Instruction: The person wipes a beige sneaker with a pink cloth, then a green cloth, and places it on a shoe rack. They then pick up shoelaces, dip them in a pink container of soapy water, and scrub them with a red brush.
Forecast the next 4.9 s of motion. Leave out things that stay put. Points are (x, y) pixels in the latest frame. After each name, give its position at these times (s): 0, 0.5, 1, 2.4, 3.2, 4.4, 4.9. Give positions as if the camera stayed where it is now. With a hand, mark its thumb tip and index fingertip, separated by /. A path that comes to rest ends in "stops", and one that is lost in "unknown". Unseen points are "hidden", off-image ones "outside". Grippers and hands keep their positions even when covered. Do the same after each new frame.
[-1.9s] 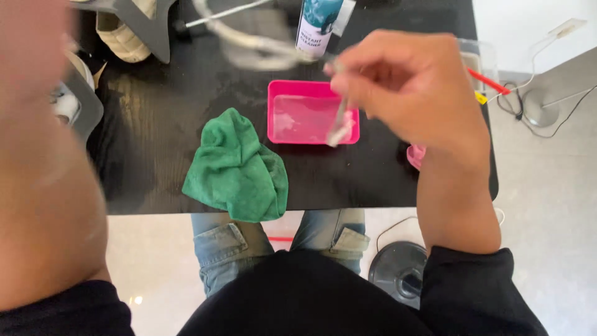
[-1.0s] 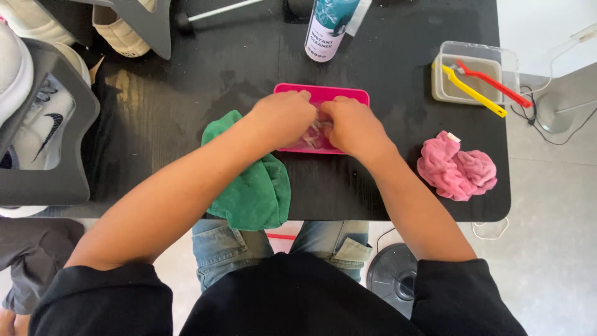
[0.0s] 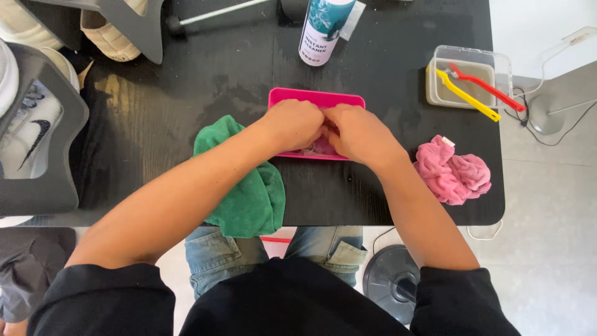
beige shoelace: (320, 142) (325, 144) (320, 141) (323, 141) (325, 128) (329, 135) (332, 129)
left hand: (316, 132)/(311, 130) (316, 142)/(315, 137) (306, 142)/(307, 134) (300, 149)/(300, 129) (319, 133)/(316, 130) (336, 132)/(325, 137) (321, 127)/(325, 111)
right hand: (330, 138)/(325, 125) (334, 138)/(329, 121) (335, 127)/(336, 134) (322, 154)/(327, 140) (331, 142)/(334, 133) (334, 90)/(320, 112) (349, 78)/(344, 125)

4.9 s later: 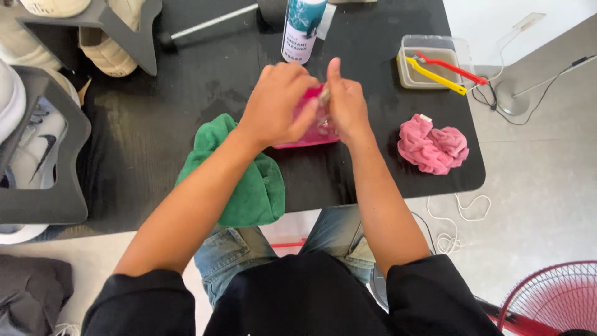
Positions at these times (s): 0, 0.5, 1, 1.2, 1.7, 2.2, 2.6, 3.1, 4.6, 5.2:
beige shoelace: (324, 105) (316, 94) (314, 104) (313, 98) (317, 102) hidden hidden hidden (319, 100) (321, 109)
red brush: (451, 68) (451, 68) (451, 68) (451, 68) (451, 68) (451, 68) (451, 68) (451, 68) (440, 61) (460, 46)
left hand: (314, 102)/(316, 88) (299, 55)/(338, 90) (297, 69)/(317, 91) (318, 61)/(321, 86) (316, 102)/(309, 111) (317, 108)/(309, 116) (324, 117)/(306, 116) (324, 114)/(307, 116) (323, 90)/(331, 94) (337, 71)/(344, 77)
right hand: (332, 57)/(333, 101) (336, 50)/(321, 87) (297, 100)/(305, 93) (308, 114)/(316, 87) (349, 97)/(358, 89) (327, 100)/(330, 100) (328, 91)/(328, 102) (346, 81)/(327, 100) (439, 66)/(447, 60) (471, 54)/(467, 50)

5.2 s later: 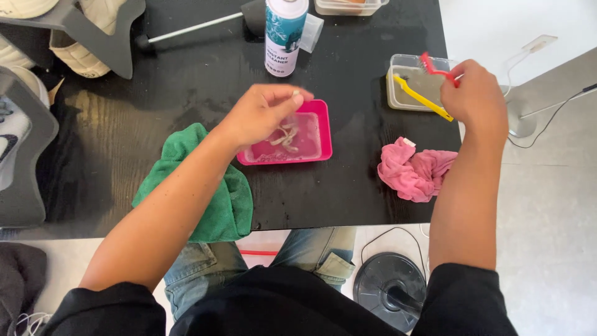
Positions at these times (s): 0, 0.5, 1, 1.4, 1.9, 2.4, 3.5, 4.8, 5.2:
beige shoelace: (285, 133) (271, 143) (273, 130) (279, 112) (285, 106) (278, 99) (267, 102) (236, 74) (219, 80)
red brush: (446, 75) (305, 108) (333, 76) (344, 79) (343, 95) (365, 69) (306, 84) (278, 119) (322, 115)
left hand: (302, 96)/(312, 102) (260, 40)/(293, 32) (255, 88)/(252, 107) (282, 110)/(265, 133) (288, 115)/(282, 102) (254, 94)/(238, 120) (273, 114)/(287, 103) (221, 34)/(240, 61) (189, 30)/(215, 54)
right hand: (454, 85)/(452, 80) (283, 127)/(312, 122) (300, 66)/(319, 84) (292, 43)/(309, 31) (318, 59)/(337, 59) (315, 74)/(338, 82) (280, 103)/(304, 100) (244, 143)/(276, 133) (292, 131)/(318, 127)

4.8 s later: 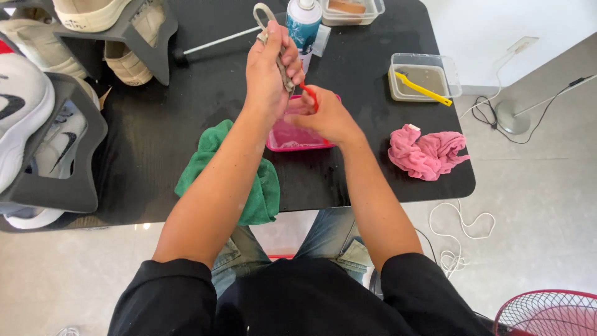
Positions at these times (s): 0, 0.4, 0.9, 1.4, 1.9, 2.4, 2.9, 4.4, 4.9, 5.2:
beige shoelace: (280, 58) (264, 65) (320, 117) (310, 89) (323, 101) hidden hidden hidden hidden (330, 89)
red brush: (311, 97) (346, 93) (355, 83) (347, 100) (355, 104) (351, 102) (349, 101) (362, 101) (374, 99) (380, 95)
pink plastic container: (304, 122) (304, 122) (304, 122) (304, 122) (304, 122) (304, 122) (304, 122) (310, 117) (320, 112) (324, 111)
left hand: (273, 23)/(285, 46) (245, 24)/(262, 43) (330, 77)/(329, 117) (321, 87)/(317, 98) (328, 102)/(326, 107) (323, 91)/(319, 113) (321, 109)/(318, 115) (335, 88)/(306, 103) (336, 81)/(317, 105) (335, 73)/(342, 78)
right hand: (283, 119)/(310, 108) (320, 110)/(344, 103) (325, 96)/(340, 93) (318, 111)/(338, 119) (330, 101)/(350, 116) (350, 78)/(335, 109) (341, 81)/(333, 111) (353, 111)/(360, 110) (366, 110)/(372, 109) (359, 97)/(378, 106)

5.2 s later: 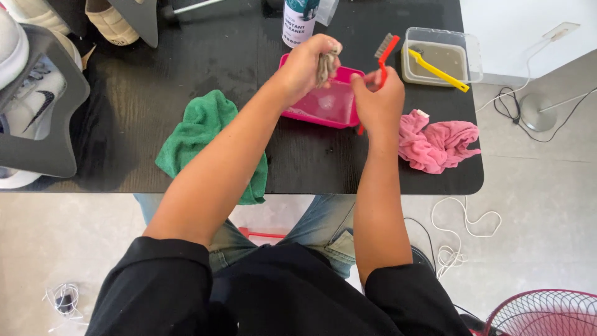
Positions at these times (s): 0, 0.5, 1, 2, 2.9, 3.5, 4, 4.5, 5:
beige shoelace: (326, 65) (316, 72) (219, 103) (317, 149) (331, 145) (334, 143) (333, 144) (334, 145) (329, 147)
red brush: (382, 77) (356, 69) (305, 126) (359, 157) (337, 163) (336, 162) (327, 170) (332, 166) (362, 159)
left hand: (331, 47)/(339, 53) (313, 69)/(320, 70) (195, 70)/(203, 74) (298, 159)/(302, 140) (298, 148)/(293, 152) (293, 152)/(291, 154) (295, 152)/(291, 154) stops
right hand: (358, 77)/(378, 89) (324, 77)/(355, 83) (287, 139)/(308, 138) (356, 158)/(358, 153) (326, 154)/(330, 161) (323, 155)/(327, 157) (316, 161)/(315, 167) (319, 154)/(321, 164) (349, 153)/(349, 155)

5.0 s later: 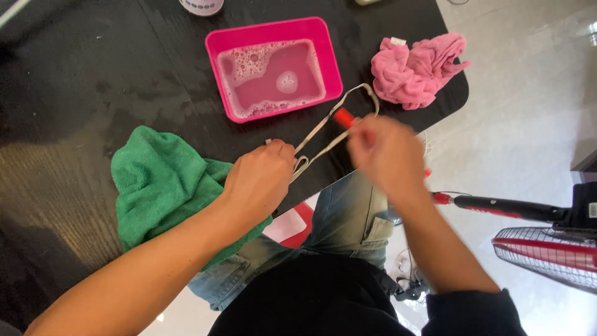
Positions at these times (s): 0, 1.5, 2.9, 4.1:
beige shoelace: (322, 134) (321, 132) (330, 126) (344, 116)
red brush: (371, 136) (370, 115) (334, 158) (369, 165)
left hand: (290, 159)/(281, 163) (292, 161)/(282, 163) (288, 165)/(282, 162) (312, 167)/(302, 160)
right hand: (352, 135)/(353, 136) (348, 106)/(357, 117) (316, 160)/(321, 165) (350, 160)/(352, 162)

